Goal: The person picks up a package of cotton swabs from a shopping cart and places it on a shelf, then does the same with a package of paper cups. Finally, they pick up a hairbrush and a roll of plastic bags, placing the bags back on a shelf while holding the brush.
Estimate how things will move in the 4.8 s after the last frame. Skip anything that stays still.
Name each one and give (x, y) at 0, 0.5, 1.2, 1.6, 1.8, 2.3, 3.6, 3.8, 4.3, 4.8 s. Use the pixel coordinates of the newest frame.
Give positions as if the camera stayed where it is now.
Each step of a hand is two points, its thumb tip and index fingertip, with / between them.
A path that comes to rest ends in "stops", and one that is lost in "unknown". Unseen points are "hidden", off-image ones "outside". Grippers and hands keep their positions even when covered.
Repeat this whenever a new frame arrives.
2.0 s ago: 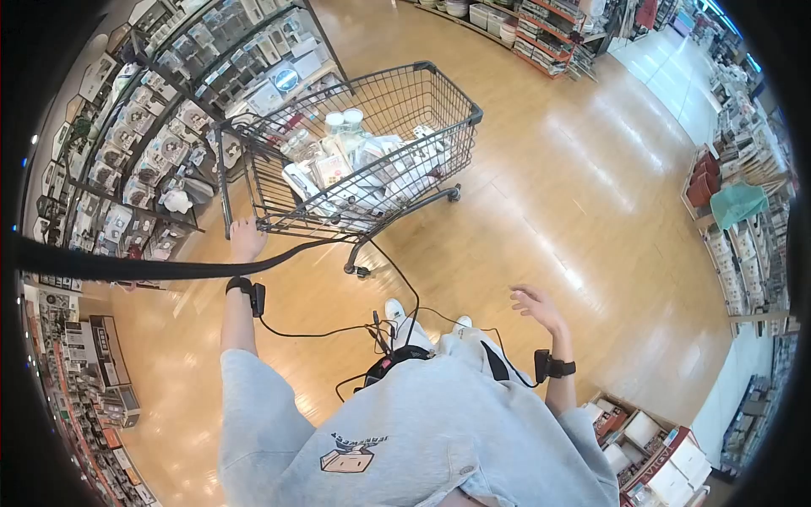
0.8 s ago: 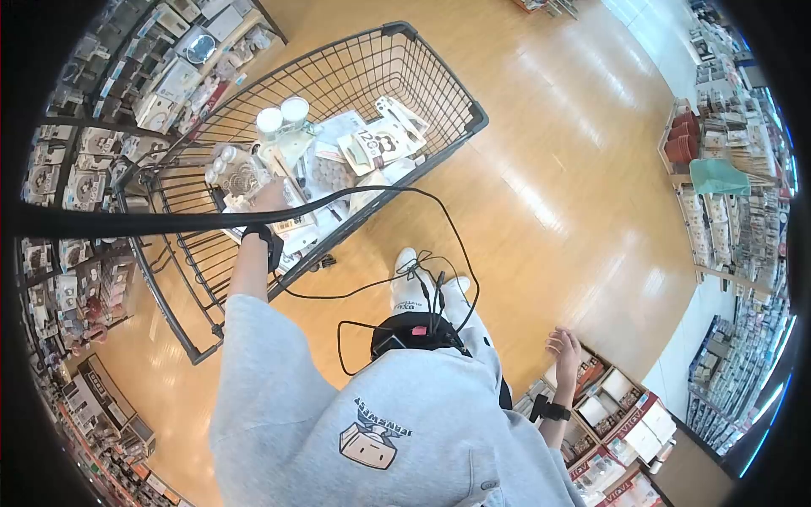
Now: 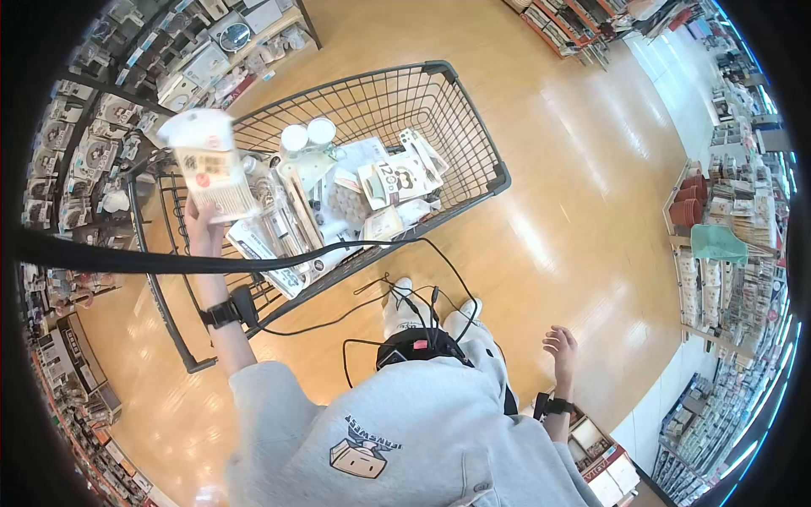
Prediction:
white and yellow pack of cotton swabs: (210, 166) (455, 147) (648, 103) (617, 17) outside outside outside outside hidden hidden
left hand: (212, 204)/(206, 182) (463, 192)/(446, 170) (644, 107)/(632, 94) (614, 17)/(597, 10) outside outside unknown
right hand: (560, 330)/(554, 327) (605, 300)/(596, 300) (640, 253)/(633, 254) (645, 200)/(641, 202) (639, 156)/(635, 160) (611, 68)/(609, 72) outside outside unknown

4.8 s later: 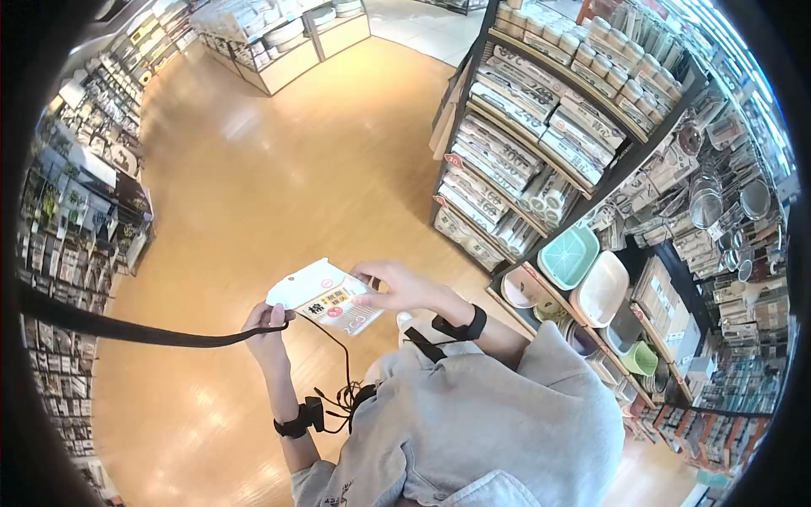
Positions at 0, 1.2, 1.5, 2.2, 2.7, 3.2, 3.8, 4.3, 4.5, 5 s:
white and yellow pack of cotton swabs: (327, 298) (359, 17) outside outside outside outside outside outside outside outside
left hand: (278, 306)/(277, 301) (349, 11)/(350, 10) outside outside outside outside outside outside outside outside
right hand: (357, 303)/(355, 286) (360, 13)/(364, 12) outside outside outside outside outside outside outside outside/(593, 2)

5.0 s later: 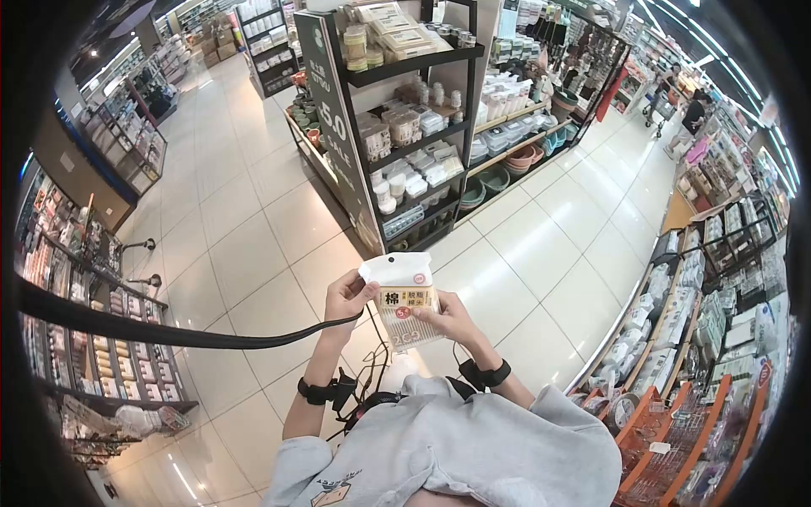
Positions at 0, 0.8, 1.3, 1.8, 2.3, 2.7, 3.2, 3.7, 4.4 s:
white and yellow pack of cotton swabs: (403, 299) (384, 210) (427, 188) (449, 174) (453, 192) (457, 178) (456, 156) (374, 201) outside
left hand: (376, 280)/(378, 274) (353, 194)/(355, 197) (396, 172)/(397, 178) (453, 183)/(446, 188) (453, 191)/(449, 202) (463, 183)/(459, 185) (453, 167)/(451, 170) (385, 213)/(373, 219) outside
right hand: (415, 314)/(411, 305) (397, 212)/(399, 216) (434, 178)/(425, 181) (455, 159)/(447, 173) (458, 183)/(473, 196) (460, 169)/(461, 183) (476, 165)/(454, 163) (404, 212)/(392, 219) outside

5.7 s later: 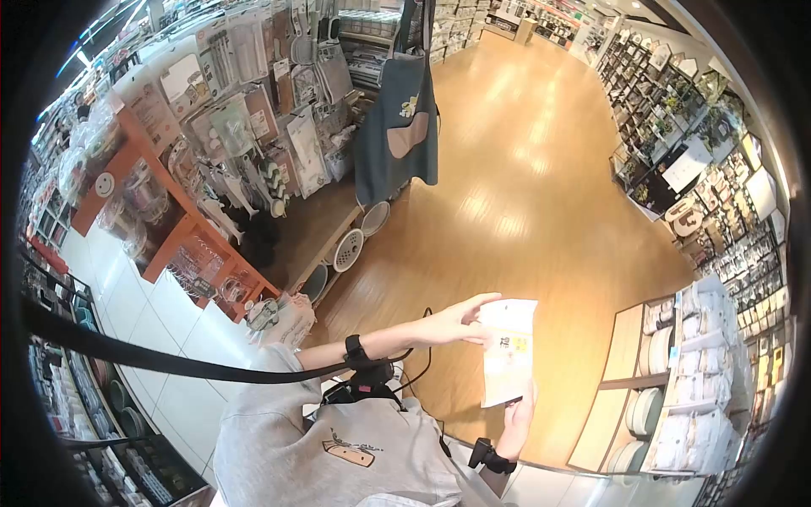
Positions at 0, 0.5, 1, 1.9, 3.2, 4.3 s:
white and yellow pack of cotton swabs: (508, 350) (543, 232) (569, 137) (536, 75) (469, 25) (416, 4)
left hand: (491, 334)/(502, 303) (549, 182)/(562, 195) (566, 128)/(563, 127) (532, 61)/(530, 62) (474, 21)/(467, 19) (409, 1)/(408, 3)
right hand: (525, 382)/(516, 374) (558, 254)/(551, 254) (585, 150)/(578, 151) (548, 84)/(546, 87) (473, 32)/(467, 30) (424, 7)/(421, 6)

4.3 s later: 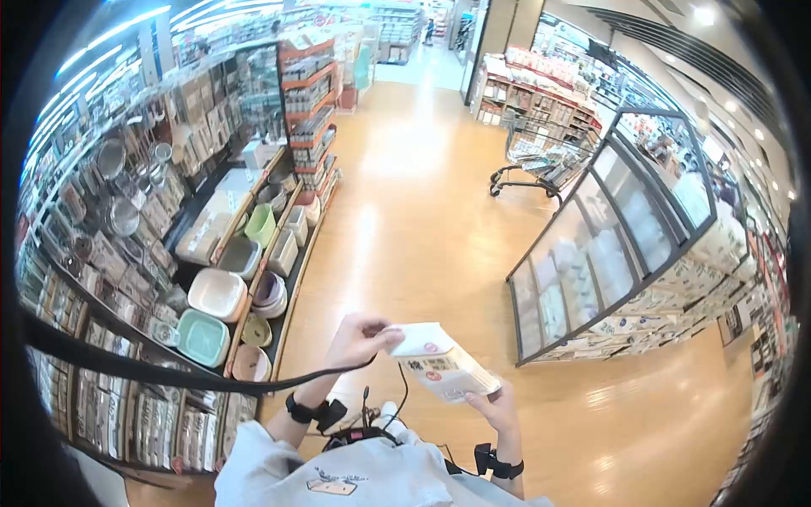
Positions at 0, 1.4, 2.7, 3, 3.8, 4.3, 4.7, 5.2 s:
white and yellow pack of cotton swabs: (440, 363) (465, 119) (464, 86) (455, 73) (464, 58) (483, 64) (504, 66) (536, 77)
left hand: (400, 336)/(401, 334) (454, 102)/(454, 105) (460, 78)/(456, 78) (452, 65)/(448, 65) (456, 51)/(457, 55) (477, 59)/(477, 61) (501, 63)/(501, 63) (534, 72)/(534, 73)
right hand: (468, 394)/(472, 376) (478, 135)/(478, 131) (473, 94)/(471, 92) (463, 82)/(462, 80) (471, 63)/(471, 63) (488, 68)/(490, 68) (506, 69)/(508, 70) (536, 81)/(538, 82)

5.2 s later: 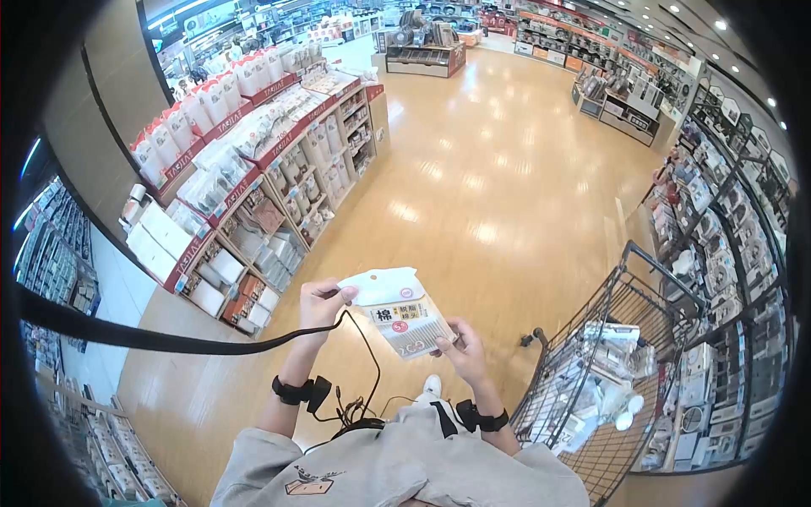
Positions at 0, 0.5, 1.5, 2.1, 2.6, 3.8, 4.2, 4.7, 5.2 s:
white and yellow pack of cotton swabs: (398, 312) (409, 167) (332, 97) (300, 103) (312, 93) (417, 49) (475, 51) (528, 49) (570, 60)
left hand: (355, 288)/(354, 292) (404, 177)/(405, 169) (333, 99)/(332, 101) (304, 104)/(300, 106) (316, 94)/(311, 96) (417, 49)/(415, 50) (472, 51)/(473, 50) (526, 50)/(528, 48) (566, 58)/(569, 58)
right hand: (437, 339)/(438, 326) (430, 189)/(428, 187) (449, 82)/(447, 85) (395, 66)/(394, 69) (389, 63)/(387, 66) (477, 71)/(476, 73) (492, 71)/(489, 72) (529, 77)/(527, 78) (568, 60)/(571, 62)

